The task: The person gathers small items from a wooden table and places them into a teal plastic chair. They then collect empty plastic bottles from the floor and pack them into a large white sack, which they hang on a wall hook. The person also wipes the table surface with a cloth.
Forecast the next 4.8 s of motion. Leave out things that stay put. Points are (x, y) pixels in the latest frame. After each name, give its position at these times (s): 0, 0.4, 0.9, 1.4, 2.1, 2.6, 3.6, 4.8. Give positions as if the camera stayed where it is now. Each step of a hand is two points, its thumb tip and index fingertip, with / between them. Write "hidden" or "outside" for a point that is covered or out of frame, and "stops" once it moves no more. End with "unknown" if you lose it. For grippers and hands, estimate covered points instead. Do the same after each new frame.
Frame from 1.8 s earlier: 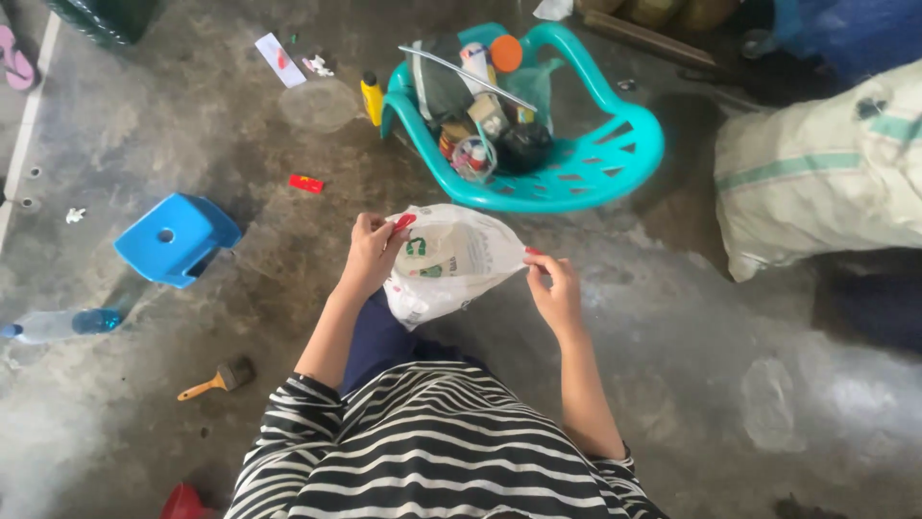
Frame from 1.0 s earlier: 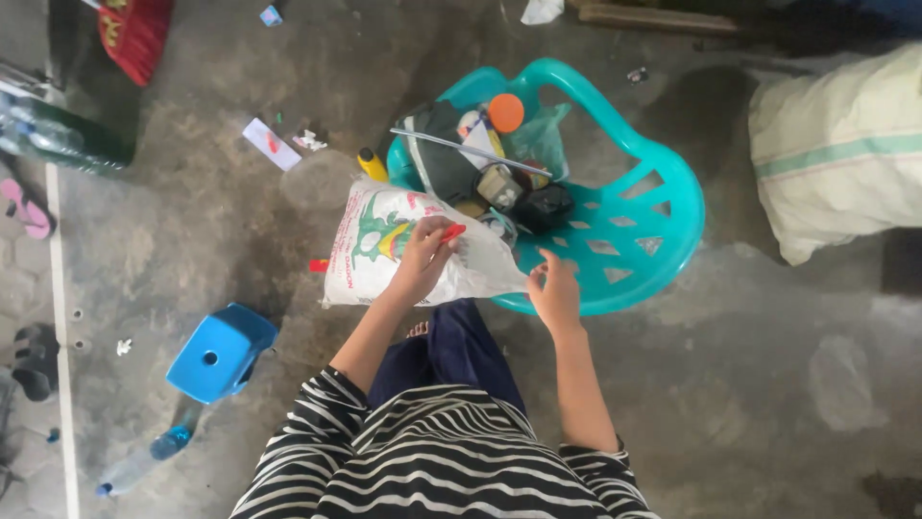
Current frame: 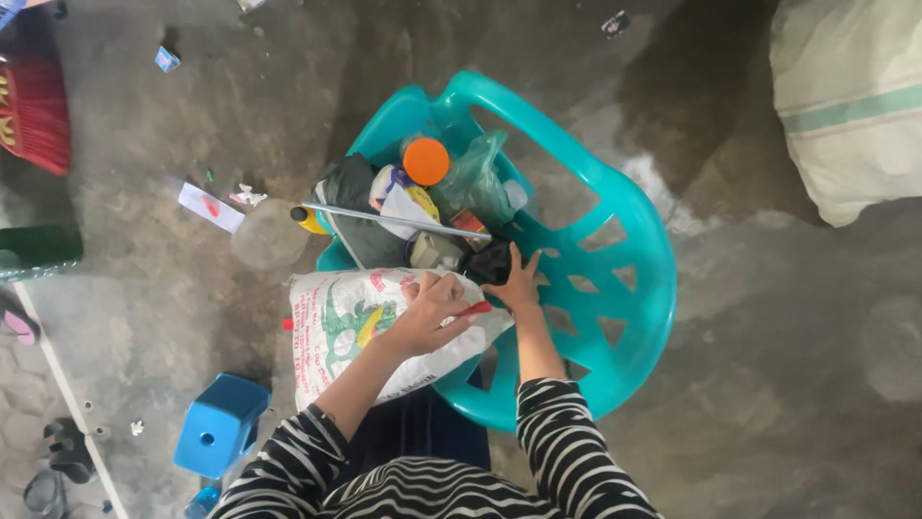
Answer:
white rice sack with crocodile print and red handles: (372, 332) (384, 330) (344, 383) (249, 501) outside outside outside outside
black plastic bag: (488, 262) (508, 271) (485, 353) (410, 449) outside outside hidden hidden
left hand: (477, 319)/(461, 321) (493, 306)/(476, 308) (458, 372)/(437, 371) (362, 518)/(348, 510) outside outside outside outside
right hand: (482, 287)/(515, 240) (517, 287)/(530, 279) (529, 361)/(519, 333) (384, 413)/(378, 379) outside outside outside outside

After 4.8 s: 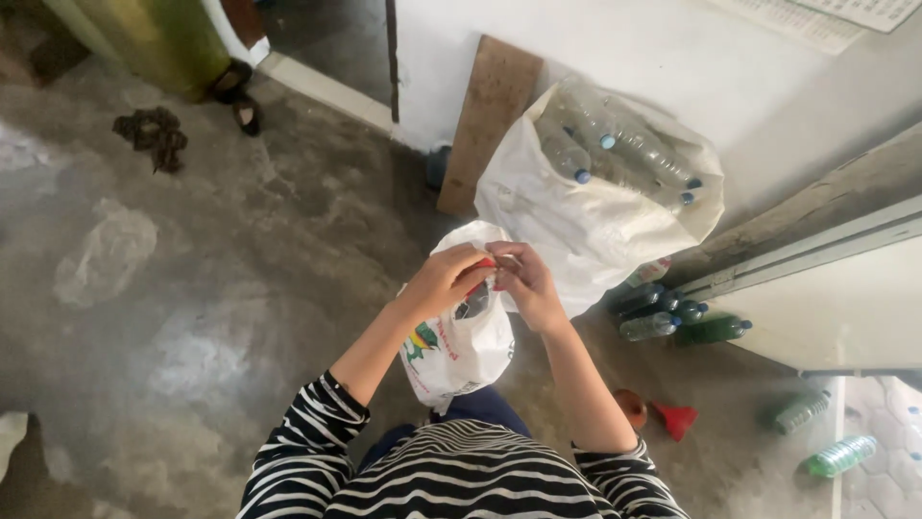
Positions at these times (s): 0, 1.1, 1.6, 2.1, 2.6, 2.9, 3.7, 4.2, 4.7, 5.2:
white rice sack with crocodile print and red handles: (458, 329) (479, 70) (466, 36) (482, 41) (504, 58) (530, 64) (727, 25) outside outside outside
left hand: (492, 272)/(493, 262) (495, 21)/(496, 28) outside outside/(555, 0) (577, 10)/(567, 13) (606, 20)/(616, 17) outside outside outside outside
right hand: (497, 274)/(496, 254) (516, 19)/outside (491, 16)/outside (542, 17)/outside (569, 50)/(584, 58) (621, 33)/(626, 39) outside outside outside outside

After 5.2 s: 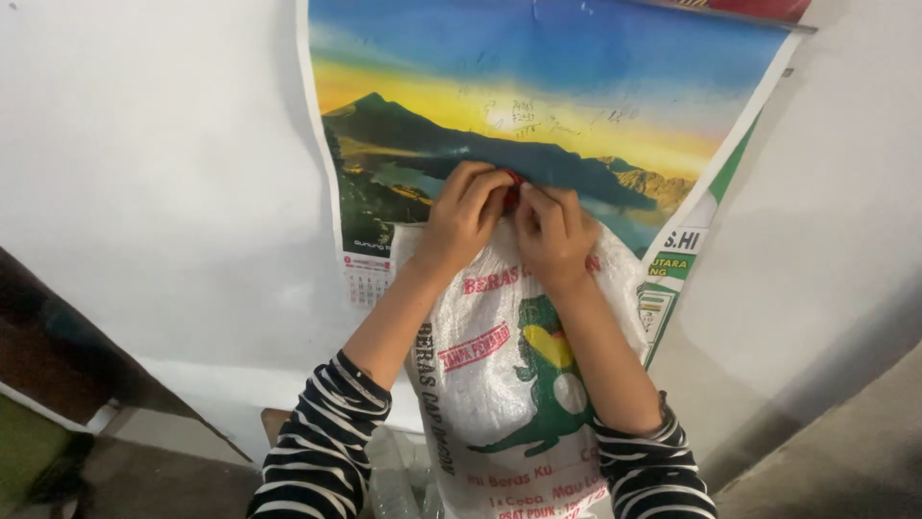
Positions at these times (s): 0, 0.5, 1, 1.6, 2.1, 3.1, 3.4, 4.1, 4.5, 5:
white rice sack with crocodile print and red handles: (511, 378) (528, 374) (506, 451) outside outside hidden hidden hidden hidden hidden
left hand: (502, 184)/(512, 180) (513, 187)/(521, 187) (527, 325)/(533, 294) outside outside unknown
right hand: (532, 191)/(525, 187) (543, 190)/(536, 193) (550, 307)/(552, 303) outside unknown

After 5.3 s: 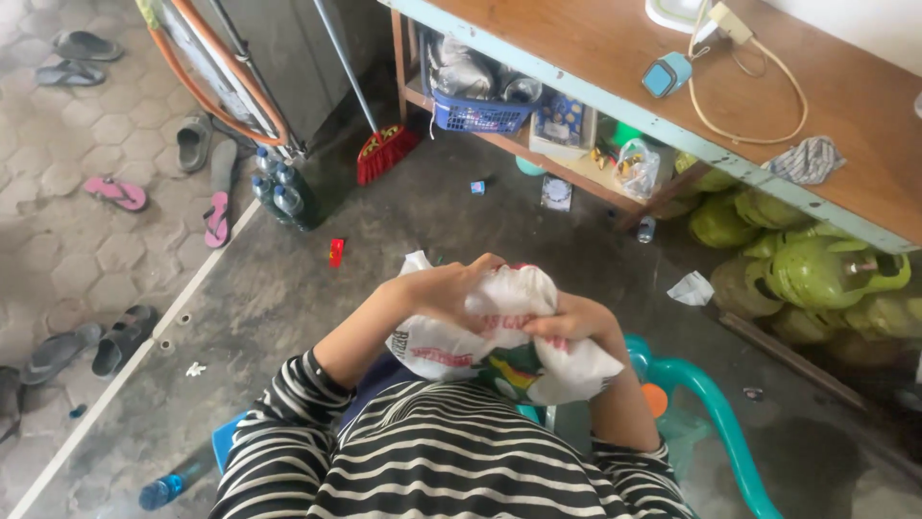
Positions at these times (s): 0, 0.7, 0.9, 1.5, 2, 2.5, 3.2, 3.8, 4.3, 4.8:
white rice sack with crocodile print and red handles: (497, 339) (506, 318) (493, 335) (462, 354) (416, 377) (407, 311) (413, 152) (390, 107) (435, 82) (485, 66)
left hand: (486, 336)/(498, 265) (475, 338)/(520, 256) (483, 307)/(484, 300) (459, 322)/(457, 322) (418, 358)/(417, 352) (399, 295)/(395, 290) (390, 137)/(388, 108) (379, 80)/(379, 97) (431, 61)/(445, 73) (463, 74)/(479, 58)
right hand: (528, 327)/(521, 325) (517, 290)/(501, 292) (522, 282)/(509, 291) (491, 325)/(492, 316) (441, 367)/(454, 350) (424, 319)/(418, 292) (439, 124)/(438, 110) (360, 115)/(426, 92) (434, 87)/(464, 99) (497, 90)/(500, 102)

